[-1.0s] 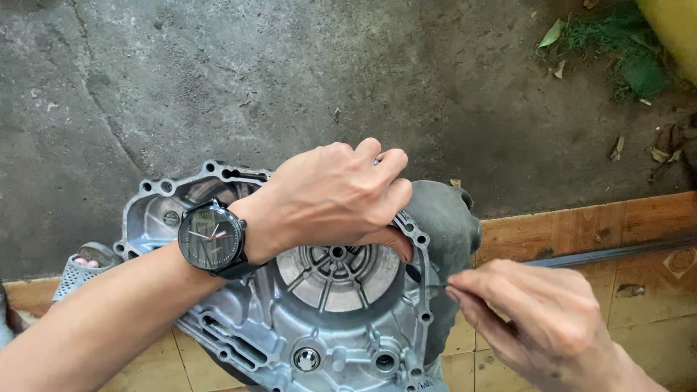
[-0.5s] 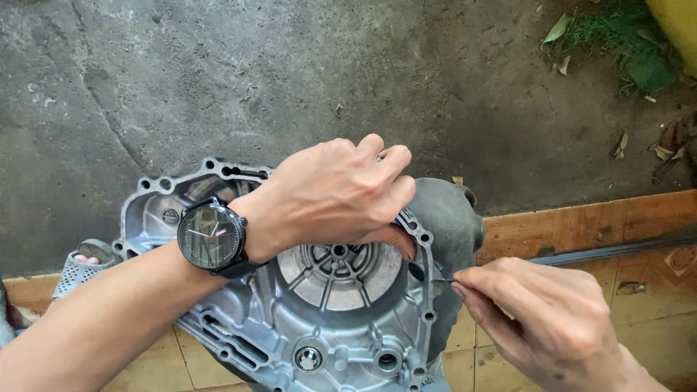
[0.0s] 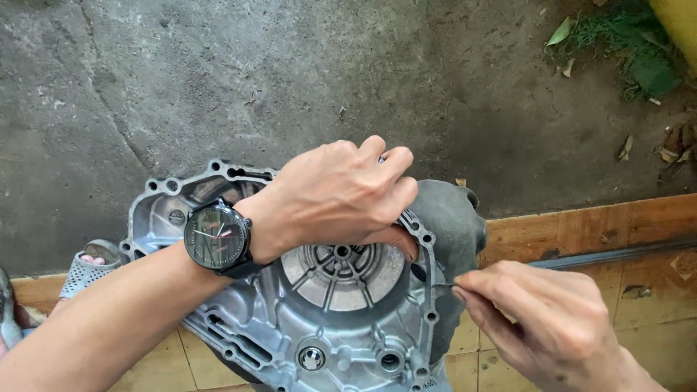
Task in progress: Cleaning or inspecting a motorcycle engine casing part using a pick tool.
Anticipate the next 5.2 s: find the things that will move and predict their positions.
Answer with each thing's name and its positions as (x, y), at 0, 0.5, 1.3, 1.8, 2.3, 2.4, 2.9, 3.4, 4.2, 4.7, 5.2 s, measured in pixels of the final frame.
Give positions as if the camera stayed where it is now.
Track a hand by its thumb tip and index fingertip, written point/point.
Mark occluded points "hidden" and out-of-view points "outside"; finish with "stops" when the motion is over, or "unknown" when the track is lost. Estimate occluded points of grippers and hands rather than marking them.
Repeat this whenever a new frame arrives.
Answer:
thin metal pick tool: (444, 285) (447, 265) (445, 256) (446, 252) (445, 253) (447, 251) (445, 252) (447, 252) (448, 272) (449, 279) (450, 288)
right hand: (462, 286)/(470, 276) (464, 271)/(470, 258) (465, 262)/(469, 249) (464, 259)/(468, 246) (463, 261)/(468, 245) (462, 261)/(468, 247) (462, 262)/(467, 247) (462, 261)/(468, 248) (463, 283)/(469, 273) (464, 294)/(472, 286) (464, 298)/(469, 288)

